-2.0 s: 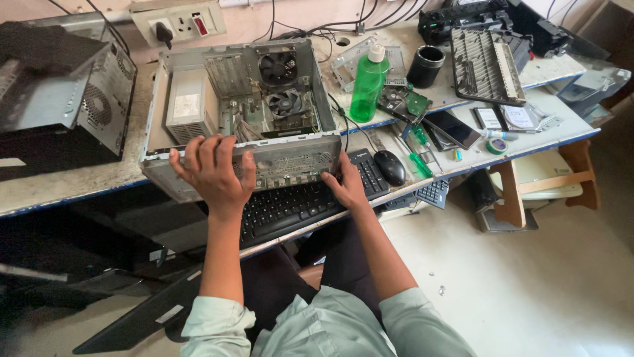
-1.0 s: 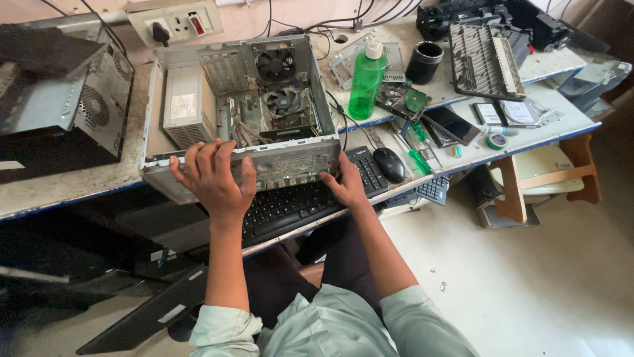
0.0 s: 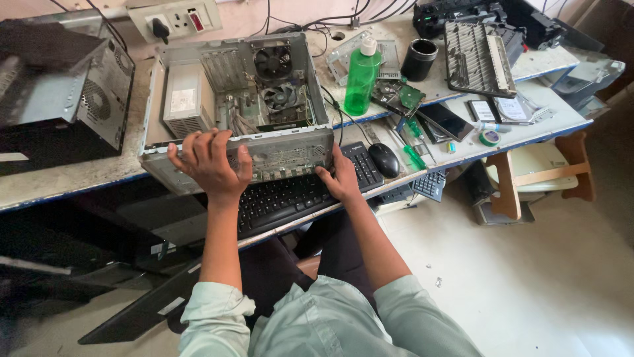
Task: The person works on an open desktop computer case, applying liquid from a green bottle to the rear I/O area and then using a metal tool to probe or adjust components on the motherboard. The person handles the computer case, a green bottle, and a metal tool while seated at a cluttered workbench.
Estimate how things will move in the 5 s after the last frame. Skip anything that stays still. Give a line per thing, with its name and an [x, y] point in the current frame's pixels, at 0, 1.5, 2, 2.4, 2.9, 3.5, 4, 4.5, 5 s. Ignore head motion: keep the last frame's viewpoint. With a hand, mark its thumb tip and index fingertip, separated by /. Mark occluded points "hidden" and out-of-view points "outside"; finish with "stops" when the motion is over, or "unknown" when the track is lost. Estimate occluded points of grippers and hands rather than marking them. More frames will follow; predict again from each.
open metal computer case: [236, 110] [236, 114] [237, 114] [236, 113] [238, 113] [235, 112] [220, 86] [213, 74] [203, 52]
green bottle with white cap: [362, 77] [362, 77] [362, 77] [362, 77] [362, 77] [362, 77] [362, 77] [362, 75] [364, 97]
left hand: [242, 143]/[229, 136] [243, 145]/[229, 136] [242, 144]/[228, 136] [242, 145]/[229, 136] [246, 148]/[228, 132] [281, 181]/[287, 139] [266, 138]/[279, 56] [261, 124]/[271, 25] [255, 113]/[267, 9]
right hand: [317, 168]/[328, 138] [317, 169]/[328, 140] [316, 169]/[325, 141] [317, 169]/[325, 140] [318, 169]/[328, 138] [325, 161]/[330, 134] [336, 157]/[336, 138] [345, 72]/[389, 42] [338, 113]/[372, 71]

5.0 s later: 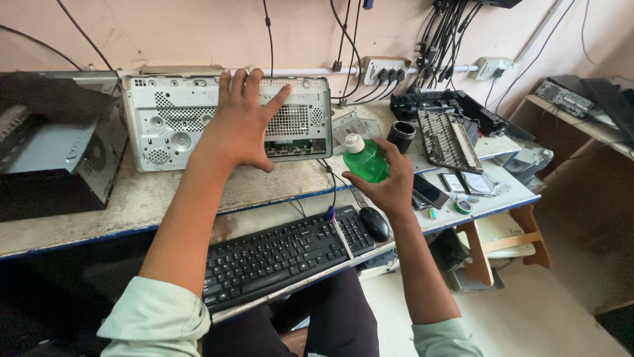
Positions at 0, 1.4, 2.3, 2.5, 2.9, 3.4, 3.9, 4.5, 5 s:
green bottle with white cap: [366, 161] [370, 149] [371, 144] [370, 144] [370, 142] stops
right hand: [344, 174]/[374, 140] [344, 170]/[346, 123] stops

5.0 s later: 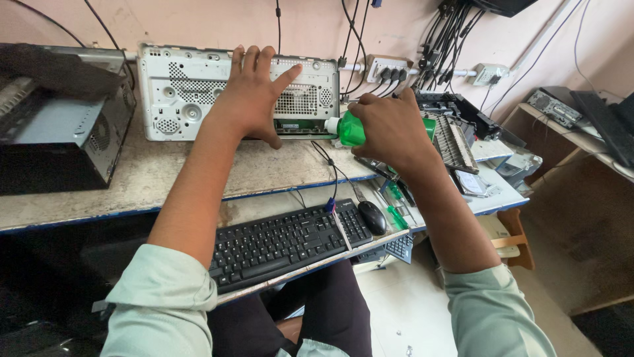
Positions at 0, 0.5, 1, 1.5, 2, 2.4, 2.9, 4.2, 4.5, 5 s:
open metal computer case: [239, 94] [241, 98] [245, 131] [246, 146] [247, 152] [251, 157] [255, 159] stops
green bottle with white cap: [378, 130] [367, 138] [363, 148] [358, 151] stops
left hand: [274, 149]/[297, 67] [278, 152]/[299, 71] [280, 178]/[305, 102] [282, 192]/[309, 122] [284, 196]/[312, 133] [282, 197]/[312, 158] [280, 203]/[310, 178] [296, 241]/[293, 240] stops
right hand: [358, 154]/[354, 113] [349, 154]/[369, 114] [354, 144]/[379, 130] [353, 158]/[379, 148] [328, 187]/[338, 162] [325, 202]/[336, 179] [322, 211]/[332, 191] stops

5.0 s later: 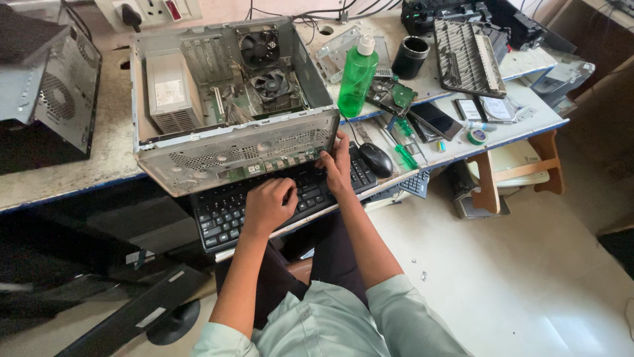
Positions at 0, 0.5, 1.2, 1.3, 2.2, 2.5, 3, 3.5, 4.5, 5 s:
metal tweezers: hidden hidden [358, 145] [361, 147] [332, 161] [323, 168] [325, 168] [352, 164] [347, 156] [345, 155]
black cable with blue connector: hidden hidden [350, 122] [348, 136] [338, 141] stops
right hand: [322, 152]/[331, 131] [343, 146]/[346, 136] [357, 149]/[359, 151] [366, 146]/[368, 145] [336, 153]/[340, 151] [320, 167]/[329, 161] [313, 172]/[315, 164] [334, 155]/[341, 153] stops

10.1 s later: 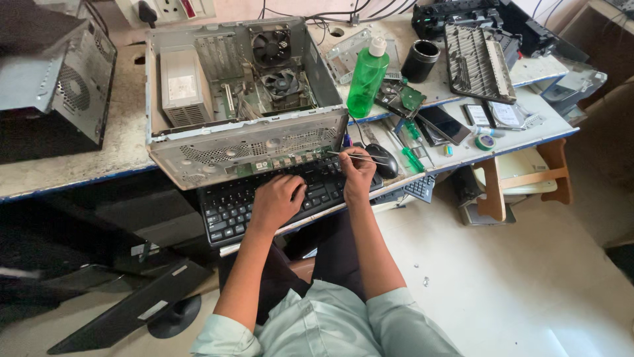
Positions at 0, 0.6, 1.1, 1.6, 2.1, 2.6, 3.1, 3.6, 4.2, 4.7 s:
metal tweezers: [354, 155] [353, 155] [353, 155] [359, 160] [346, 181] [339, 187] stops
right hand: [341, 154]/[345, 153] [341, 153]/[344, 154] [341, 154]/[344, 154] [344, 154]/[349, 153] [331, 161]/[336, 160] [327, 163]/[332, 165] stops

